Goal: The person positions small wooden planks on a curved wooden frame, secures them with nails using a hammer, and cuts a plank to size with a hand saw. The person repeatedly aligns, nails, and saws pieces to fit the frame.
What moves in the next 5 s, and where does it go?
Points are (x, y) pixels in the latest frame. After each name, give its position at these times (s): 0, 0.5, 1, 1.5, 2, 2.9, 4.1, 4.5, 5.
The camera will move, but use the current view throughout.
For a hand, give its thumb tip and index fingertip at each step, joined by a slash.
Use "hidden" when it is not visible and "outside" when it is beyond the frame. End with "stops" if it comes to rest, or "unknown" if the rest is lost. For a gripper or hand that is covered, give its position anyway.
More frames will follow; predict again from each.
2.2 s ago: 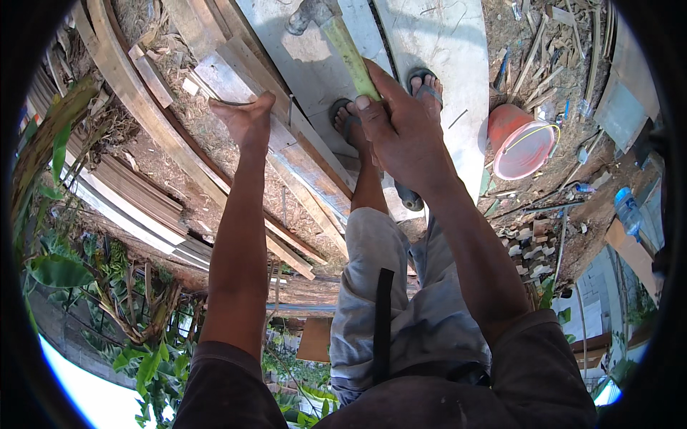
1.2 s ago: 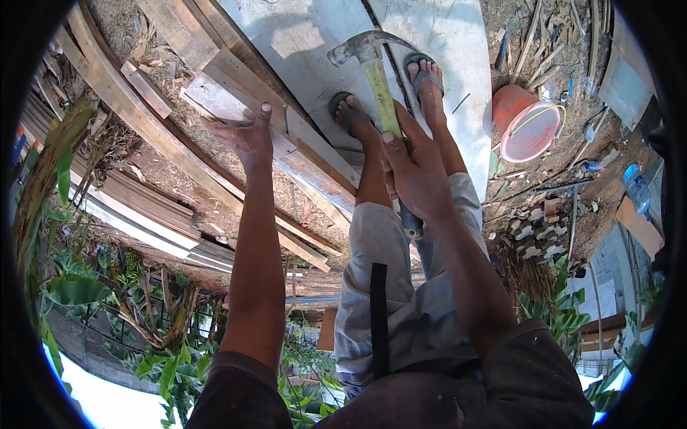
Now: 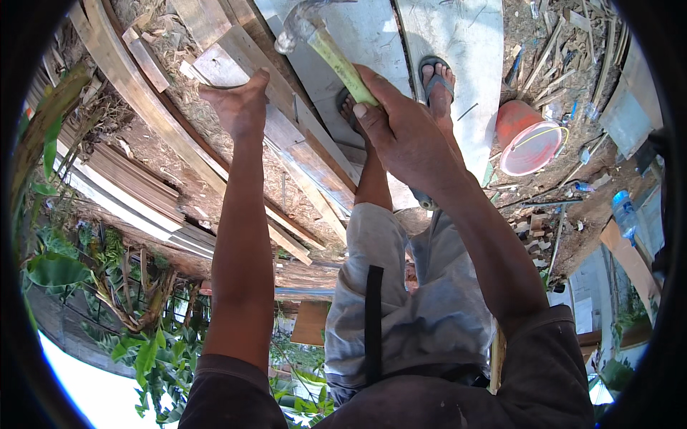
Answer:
claw hammer with yellow-green handle: (354, 84) (352, 104) (386, 38) outside outside (386, 11) (368, 23) (368, 38) (321, 142)
left hand: (269, 69)/(196, 96) (268, 72)/(205, 92) (266, 82)/(207, 99) (263, 85)/(208, 99) (263, 81)/(210, 92) (261, 80)/(211, 95) (256, 86)/(211, 97) stops
right hand: (364, 100)/(365, 67) (358, 97)/(359, 53) (392, 70)/(389, 28) (432, 22)/outside (394, 35)/outside (344, 77)/(355, 55) (329, 82)/(340, 73) (323, 98)/(333, 78) (331, 136)/(342, 128)

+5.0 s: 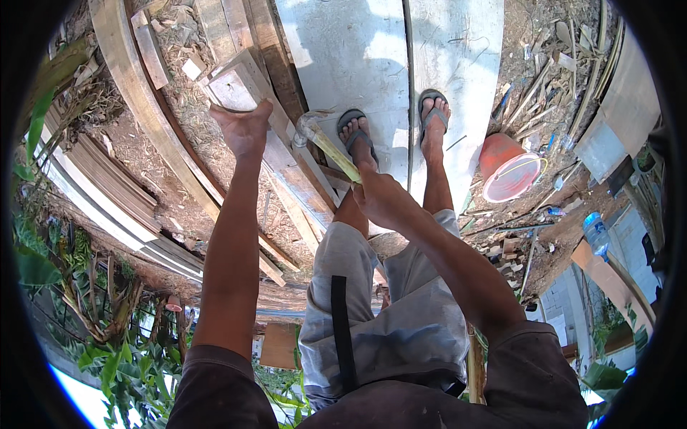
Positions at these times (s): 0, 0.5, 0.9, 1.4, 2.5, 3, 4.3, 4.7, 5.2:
claw hammer with yellow-green handle: (343, 163) (359, 103) (372, 125) (469, 55) (453, 134) (343, 96) (457, 168) (440, 216) (412, 137)
left hand: (264, 101)/(216, 105) (265, 99)/(213, 105) (262, 99)/(214, 107) (266, 101)/(216, 110) (268, 149)/(256, 140) (315, 145)/(276, 136) (268, 156)/(282, 148) (274, 188)/(269, 181) (405, 226)/(399, 213)
right hand: (355, 158)/(364, 151) (369, 126)/(374, 124) (373, 144)/(381, 141) (375, 148)/(381, 143) (452, 145)/(440, 149) (323, 106)/(323, 123) (446, 175)/(452, 182) (431, 229)/(434, 230) (402, 158)/(403, 150)

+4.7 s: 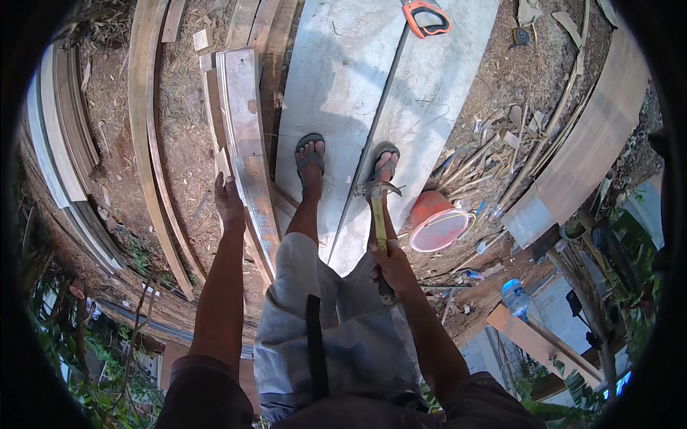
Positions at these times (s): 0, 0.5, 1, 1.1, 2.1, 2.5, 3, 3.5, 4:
claw hammer with yellow-green handle: (381, 236) (361, 173) (372, 164) (372, 164) (372, 164) (372, 164) (372, 165) (345, 150) (293, 141)
small metal nail: hidden hidden hidden hidden (443, 225) (372, 227) (216, 150) (239, 132) (252, 131)
left hand: (229, 179)/(224, 173) (341, 247)/(336, 236) (339, 252)/(331, 244) (333, 246)/(324, 240) (357, 242)/(352, 237) (376, 232)/(375, 225) (219, 154)/(218, 148) (240, 137)/(241, 130) (249, 137)/(247, 130)
right hand: (370, 247)/(372, 250) (349, 188)/(350, 183) (427, 225)/(420, 227) (425, 226)/(422, 227) (446, 226)/(446, 223) (382, 228)/(380, 223) (365, 175)/(371, 174) (347, 168)/(348, 162) (298, 152)/(306, 144)

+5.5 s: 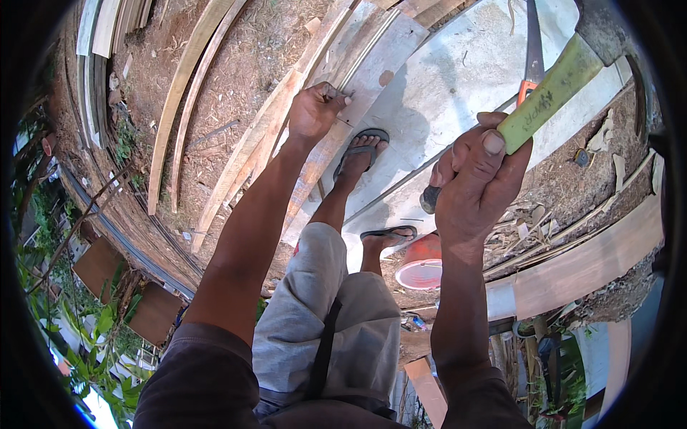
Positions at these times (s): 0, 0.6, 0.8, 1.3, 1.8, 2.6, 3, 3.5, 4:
claw hammer with yellow-green handle: (526, 120) (394, 145) (587, 134) (495, 124) (389, 158) (381, 163) (387, 157) (388, 161) (450, 129)
left hand: (347, 101)/(341, 103) (352, 144)/(324, 102) (349, 146)/(326, 102) (351, 145)/(326, 104) (351, 145)/(327, 102) (352, 146)/(328, 101) (352, 148)/(328, 103) (352, 144)/(329, 96) (352, 150)/(329, 105)
right hand: (451, 150)/(451, 142) (402, 148)/(413, 148) (521, 135)/(493, 124) (460, 130)/(449, 134) (382, 163)/(397, 167) (378, 171)/(386, 185) (381, 164)/(387, 179) (384, 173)/(389, 185) (440, 166)/(418, 176)

